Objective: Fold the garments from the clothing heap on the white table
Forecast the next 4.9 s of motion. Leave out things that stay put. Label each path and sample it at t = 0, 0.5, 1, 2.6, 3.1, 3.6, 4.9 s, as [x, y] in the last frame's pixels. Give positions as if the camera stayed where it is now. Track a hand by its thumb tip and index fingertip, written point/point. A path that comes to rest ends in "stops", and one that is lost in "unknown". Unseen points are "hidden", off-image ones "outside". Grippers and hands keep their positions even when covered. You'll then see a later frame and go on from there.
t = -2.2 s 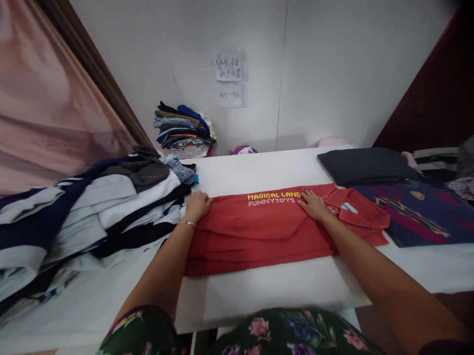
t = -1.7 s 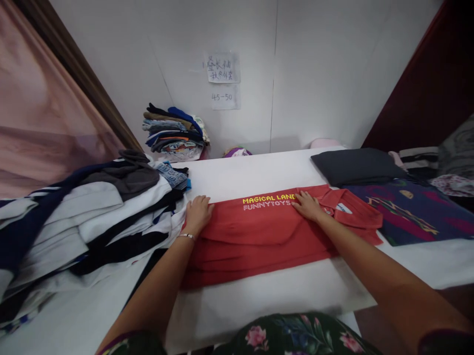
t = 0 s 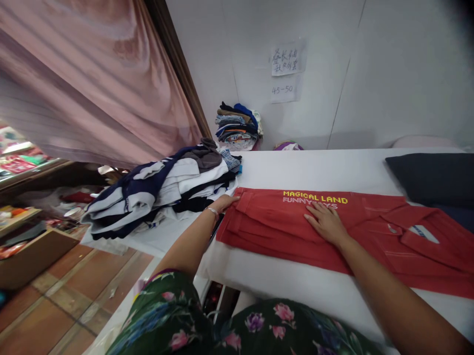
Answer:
red printed collared shirt: [330, 235] [330, 234] [330, 232] [373, 232] [373, 234] [377, 234] [372, 232]
left hand: [241, 197]/[236, 202] [246, 201]/[244, 202] [244, 201]/[244, 201] [346, 203]/[339, 186] [385, 228]/[366, 207] [402, 234]/[378, 211] [360, 209]/[342, 198]

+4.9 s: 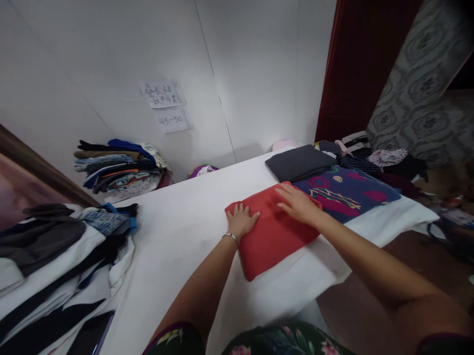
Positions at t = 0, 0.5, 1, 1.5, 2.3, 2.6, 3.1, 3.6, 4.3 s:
red printed collared shirt: [272, 226] [275, 225] [277, 223] [278, 222] [273, 224] [236, 237] [233, 244] [236, 240] [232, 246]
left hand: [260, 212]/[249, 207] [252, 209]/[249, 208] [246, 207]/[248, 206] [243, 208]/[243, 205] [238, 219]/[224, 207] [200, 233]/[187, 225] [196, 295]/[190, 265] [183, 303]/[195, 272] [177, 243]/[182, 235]
right hand: [282, 204]/[276, 190] [270, 212]/[271, 201] [236, 266]/[234, 238] [235, 278]/[231, 253] [304, 210]/[302, 197] [282, 227]/[274, 220] [274, 273]/[263, 254] [281, 259]/[265, 253] [262, 233]/[254, 225]

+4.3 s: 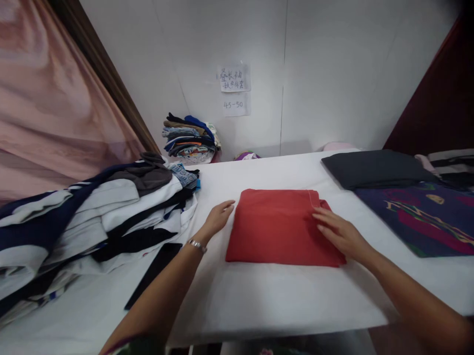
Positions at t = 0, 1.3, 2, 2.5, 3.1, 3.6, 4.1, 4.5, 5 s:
left hand: [233, 207]/[236, 203] [257, 193]/[251, 188] [269, 203]/[261, 197] [269, 204]/[262, 198] [269, 204]/[263, 198] [267, 200]/[261, 193] [268, 214]/[261, 205] stops
right hand: [320, 226]/[310, 215] [303, 193]/[306, 190] [274, 202]/[277, 193] [286, 199]/[290, 191] [288, 195]/[290, 190] [285, 217]/[289, 204] [274, 210]/[279, 199] [271, 210]/[276, 200] [299, 208]/[302, 199]

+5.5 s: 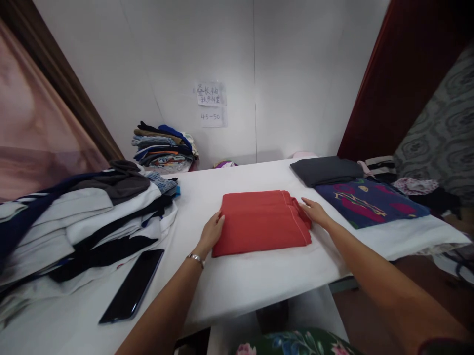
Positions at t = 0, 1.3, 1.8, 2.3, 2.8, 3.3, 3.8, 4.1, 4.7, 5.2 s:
red printed collared shirt: [260, 223] [259, 223] [260, 200] [263, 216] [261, 222] stops
left hand: [223, 215]/[223, 210] [218, 230]/[228, 219] [221, 201]/[222, 194] [225, 196]/[230, 202] [243, 207]/[237, 200] [244, 208]/[238, 201] [245, 208]/[238, 202] [245, 208]/[237, 202] [240, 196]/[234, 199] [239, 206]/[234, 203]
right hand: [297, 203]/[296, 199] [302, 228]/[292, 219] [304, 185]/[299, 183] [287, 183]/[286, 184] [266, 204]/[264, 193] [290, 196]/[292, 186] [277, 207]/[280, 197] [264, 198]/[268, 190] [267, 199]/[272, 192] [269, 198]/[272, 192]

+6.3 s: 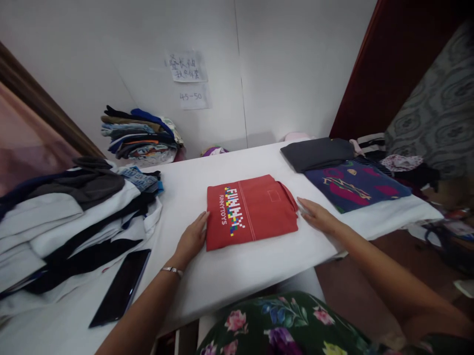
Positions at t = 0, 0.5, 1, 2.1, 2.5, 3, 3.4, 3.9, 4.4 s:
red printed collared shirt: [251, 211] [250, 212] [251, 210] [251, 222] stops
right hand: [303, 214]/[297, 198] [298, 217]/[286, 206] [294, 207]/[284, 202] [274, 181]/[274, 185] [280, 194]/[279, 181] [260, 183]/[256, 178] [262, 187]/[264, 184] [261, 185]/[262, 183] [252, 194]/[251, 186]

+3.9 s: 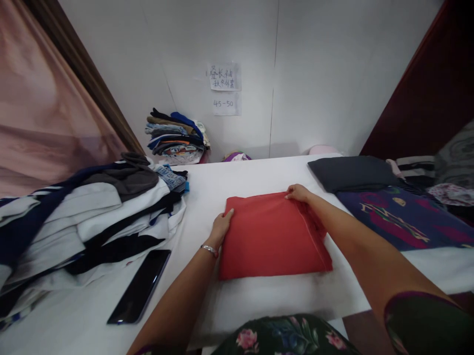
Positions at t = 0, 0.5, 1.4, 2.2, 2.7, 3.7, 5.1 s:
right hand: [286, 198]/[286, 197] [277, 208]/[275, 198] [312, 221]/[308, 215] [298, 205]/[298, 194] [294, 196]/[298, 193] [287, 194]/[288, 189] [286, 213]/[286, 205]

